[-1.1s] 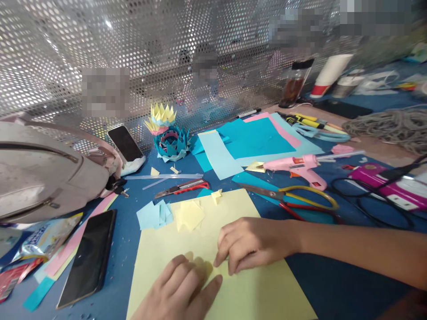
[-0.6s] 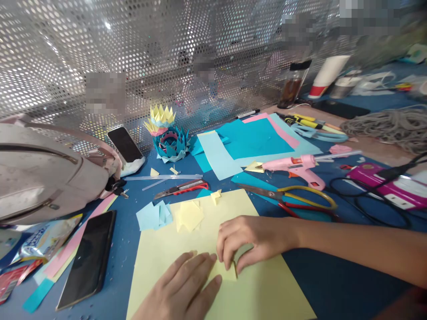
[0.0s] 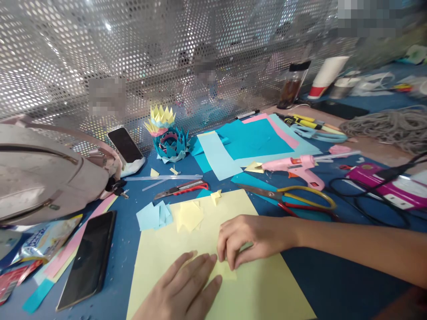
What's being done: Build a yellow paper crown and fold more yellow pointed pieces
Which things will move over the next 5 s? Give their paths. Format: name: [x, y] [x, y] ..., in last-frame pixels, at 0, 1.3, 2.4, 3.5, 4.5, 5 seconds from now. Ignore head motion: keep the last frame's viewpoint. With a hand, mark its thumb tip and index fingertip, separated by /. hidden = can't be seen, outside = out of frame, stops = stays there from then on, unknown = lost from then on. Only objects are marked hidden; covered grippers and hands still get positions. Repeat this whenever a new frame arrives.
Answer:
small yellow folded paper: [224, 268] [225, 270] [206, 274] [218, 263] [220, 256] [222, 262]
left hand: [207, 296]/[218, 279] [208, 301]/[219, 279] [204, 300]/[219, 275] [211, 269]/[212, 265] [214, 264]/[221, 265] [215, 279]/[221, 273]
right hand: [233, 272]/[235, 274] [234, 274]/[226, 273] [215, 280]/[217, 267] [222, 271]/[224, 255] [227, 257]/[227, 258] [229, 272]/[233, 261]

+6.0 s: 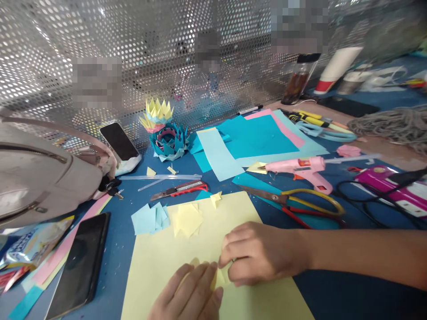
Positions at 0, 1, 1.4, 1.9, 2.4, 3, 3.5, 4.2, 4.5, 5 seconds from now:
small yellow folded paper: [221, 275] [221, 277] [222, 278] [222, 278] [222, 279] [222, 279] [221, 279] [220, 283] [221, 280] [217, 287]
left hand: [211, 296]/[216, 285] [215, 293]/[216, 290] [211, 290]/[215, 288] [213, 294]/[217, 290] [211, 298]/[217, 281] [207, 294]/[213, 291] [209, 294]/[212, 294] [219, 301]/[221, 301] outside/[230, 303] outside/[230, 303]
right hand: [233, 284]/[237, 279] [234, 284]/[227, 278] [234, 281]/[229, 277] [233, 282]/[230, 276] [230, 281]/[233, 274] [232, 283]/[235, 281] [232, 286]/[235, 284] [244, 319]/[236, 290] [242, 315]/[232, 288] [217, 299]/[205, 275]

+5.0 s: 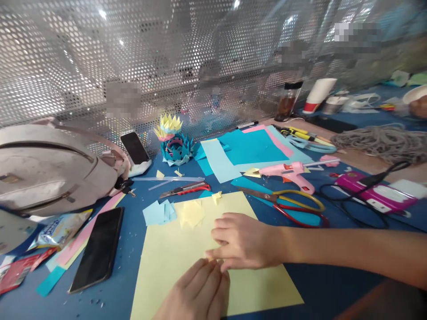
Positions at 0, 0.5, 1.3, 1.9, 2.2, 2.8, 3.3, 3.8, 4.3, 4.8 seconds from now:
small yellow folded paper: [218, 261] [226, 258] [220, 248] [229, 246] [220, 250] [228, 261] [225, 257] stops
left hand: [220, 286]/[228, 273] [220, 294]/[233, 279] [216, 252]/[217, 247] [218, 247]/[214, 258] [209, 254]/[210, 259] [218, 267]/[227, 265] [217, 267]/[227, 266] [221, 264]/[226, 265] [222, 264]/[228, 265] [221, 268]/[225, 268]
right hand: [218, 270]/[208, 255] [242, 261]/[242, 252] [224, 240]/[231, 244] [224, 237]/[211, 231] [226, 251]/[219, 243] [236, 256]/[230, 262] [237, 252]/[230, 262] [237, 255]/[231, 261] stops

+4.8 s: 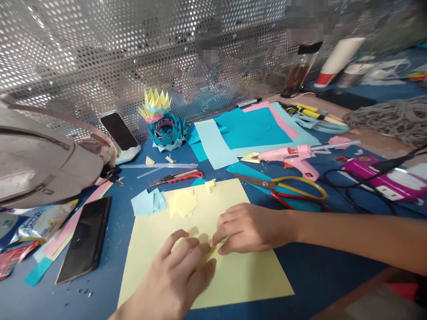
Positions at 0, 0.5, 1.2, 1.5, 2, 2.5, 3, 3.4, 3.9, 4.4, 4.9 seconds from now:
small yellow folded paper: [214, 252] [214, 252] [205, 257] [209, 262] [215, 255] [211, 249] [214, 249] [219, 247] [220, 250] stops
left hand: [210, 264]/[214, 261] [212, 271]/[216, 267] [210, 281]/[218, 268] [206, 291]/[217, 270] [203, 279]/[220, 272] [196, 249]/[196, 250] [196, 240]/[204, 245] [205, 252]/[214, 251] [208, 253]/[216, 254] [206, 255]/[217, 251] [211, 267]/[218, 260]
right hand: [227, 250]/[222, 254] [229, 253]/[223, 254] [215, 269]/[204, 251] [215, 278]/[196, 253] [234, 257]/[227, 243] [208, 245]/[215, 242] [219, 239]/[221, 238] [228, 237]/[220, 251] [230, 238]/[222, 256] [230, 240]/[222, 257] [233, 244]/[224, 259]

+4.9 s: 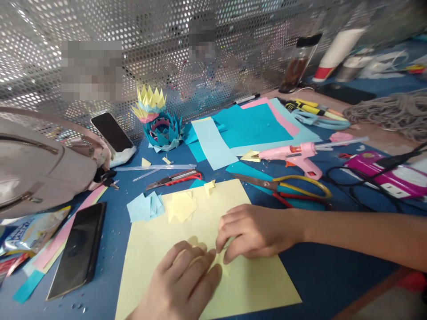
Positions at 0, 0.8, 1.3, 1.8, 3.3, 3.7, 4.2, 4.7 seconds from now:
small yellow folded paper: [222, 260] [222, 261] [221, 262] [208, 267] [213, 256] [214, 247] [217, 245] [219, 245]
left hand: [213, 278]/[220, 269] [214, 279]/[221, 272] [219, 282]/[223, 272] [209, 284]/[222, 273] [208, 300]/[220, 275] [214, 290]/[224, 272] [209, 277]/[219, 265] [198, 272]/[211, 255]
right hand: [235, 252]/[226, 267] [234, 265]/[229, 265] [238, 259]/[228, 268] [222, 307]/[205, 265] [214, 248]/[226, 246] [218, 234]/[227, 234] [217, 230]/[221, 228] [216, 228]/[228, 233]

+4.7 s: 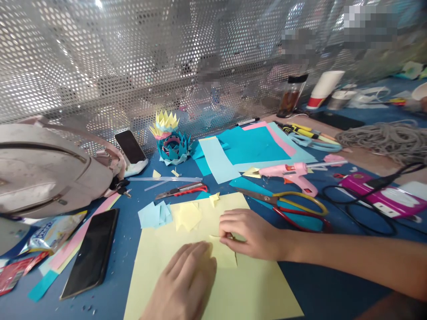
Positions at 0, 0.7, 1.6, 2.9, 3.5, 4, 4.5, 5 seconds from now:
small yellow folded paper: [223, 252] [219, 249] [222, 255] [221, 258] [220, 264] [223, 265] [221, 248] [221, 245]
left hand: [204, 276]/[216, 261] [194, 273]/[212, 251] [192, 274]/[214, 258] [204, 278]/[218, 271] [214, 294]/[217, 291] [211, 292]/[231, 284] [203, 277]/[220, 261] [204, 279]/[221, 258]
right hand: [220, 236]/[232, 242] [222, 241]/[235, 245] [224, 256]/[235, 256] [227, 245]/[221, 252] [235, 260]/[225, 260] [225, 267]/[219, 251] [224, 239]/[232, 243] [222, 235]/[229, 243]

